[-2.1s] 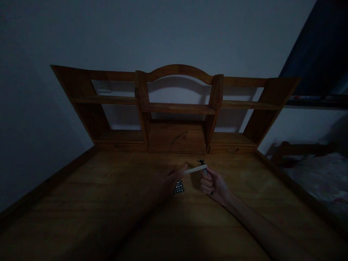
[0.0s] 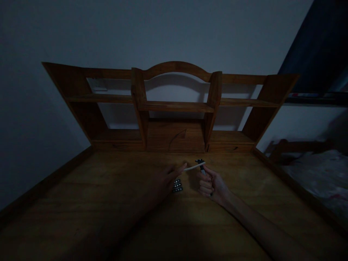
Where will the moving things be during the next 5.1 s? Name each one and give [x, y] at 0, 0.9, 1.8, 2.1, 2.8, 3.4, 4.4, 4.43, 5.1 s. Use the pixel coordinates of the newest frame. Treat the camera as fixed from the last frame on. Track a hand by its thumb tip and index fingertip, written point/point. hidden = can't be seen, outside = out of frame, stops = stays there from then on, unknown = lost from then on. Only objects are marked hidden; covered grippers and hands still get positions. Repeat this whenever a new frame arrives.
left hand: [175, 177]/[185, 165] [176, 176]/[184, 163] [180, 174]/[186, 164] stops

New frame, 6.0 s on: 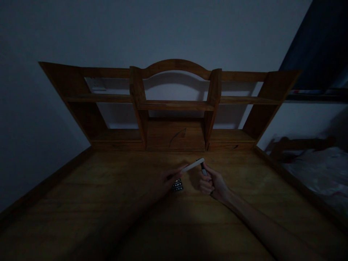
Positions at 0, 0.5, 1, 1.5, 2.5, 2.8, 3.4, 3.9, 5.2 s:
white toothbrush with dark bristles: [190, 166] [188, 166] [189, 168] [188, 167] [187, 166] [187, 166] [183, 162] [186, 165] [187, 166]
silver and black razor handle: [205, 174] [206, 173] [203, 175] [204, 174] [204, 173] [203, 174] [216, 163] [206, 173] [204, 173]
left hand: [182, 173]/[187, 163] [181, 172]/[185, 163] [182, 173]/[187, 166] [182, 173]/[185, 164] [181, 172]/[184, 164] [181, 172]/[185, 165] [177, 168]/[179, 161] [180, 171]/[184, 163] [180, 172]/[185, 163]
right hand: [203, 164]/[210, 180] [205, 162]/[211, 178] [202, 165]/[208, 181] [203, 164]/[210, 179] [203, 162]/[209, 178] [202, 163]/[209, 179] [216, 154]/[221, 169] [205, 162]/[211, 178] [202, 164]/[210, 180]

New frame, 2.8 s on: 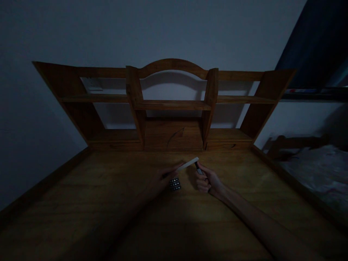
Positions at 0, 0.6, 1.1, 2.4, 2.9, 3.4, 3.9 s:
silver and black razor handle: [201, 173] [213, 163] [203, 172] stops
right hand: [200, 162]/[206, 178] [214, 153]/[218, 169] [202, 161]/[209, 177] [200, 164]/[207, 179] stops

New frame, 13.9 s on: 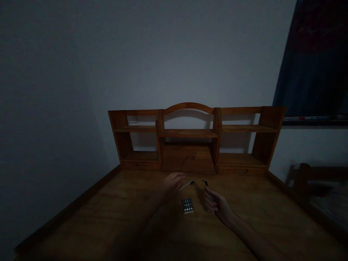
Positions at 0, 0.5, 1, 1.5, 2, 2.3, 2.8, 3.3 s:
silver and black razor handle: [210, 195] [196, 197] [200, 195] [200, 195] [200, 196] [200, 197] [200, 197] [204, 192]
small dark razor cartridge: hidden hidden hidden [183, 201] [183, 201] [183, 200] [183, 201] [189, 192]
left hand: [183, 187]/[188, 183] [184, 190]/[187, 190] [187, 199]/[189, 199] [189, 212]/[190, 204] [189, 210]/[189, 205] [189, 210]/[189, 205] [189, 208]/[189, 205] [188, 193]/[189, 192]
right hand: [208, 188]/[211, 199] [198, 200]/[196, 200] [199, 198]/[200, 200] [199, 199]/[199, 200] [199, 198]/[199, 200] [199, 199]/[200, 201] [199, 199]/[200, 201] [201, 194]/[204, 198]

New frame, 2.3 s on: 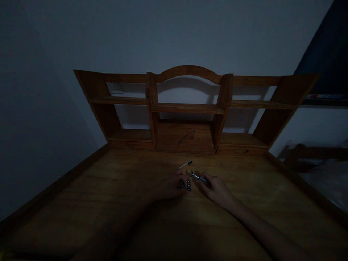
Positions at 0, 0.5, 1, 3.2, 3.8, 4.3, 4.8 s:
silver and black razor handle: [201, 179] [200, 179] [204, 175] [207, 175] [206, 175] [206, 177] [207, 178]
small dark razor cartridge: [181, 183] [182, 184] [189, 174] hidden [195, 170] stops
left hand: [188, 193]/[188, 187] [188, 191]/[188, 187] [188, 176]/[188, 174] unknown
right hand: [200, 182]/[200, 183] [199, 181]/[200, 183] [202, 176]/[204, 180] [203, 175]/[207, 184] [203, 176]/[207, 185] [201, 178]/[203, 187] [203, 178]/[203, 187]

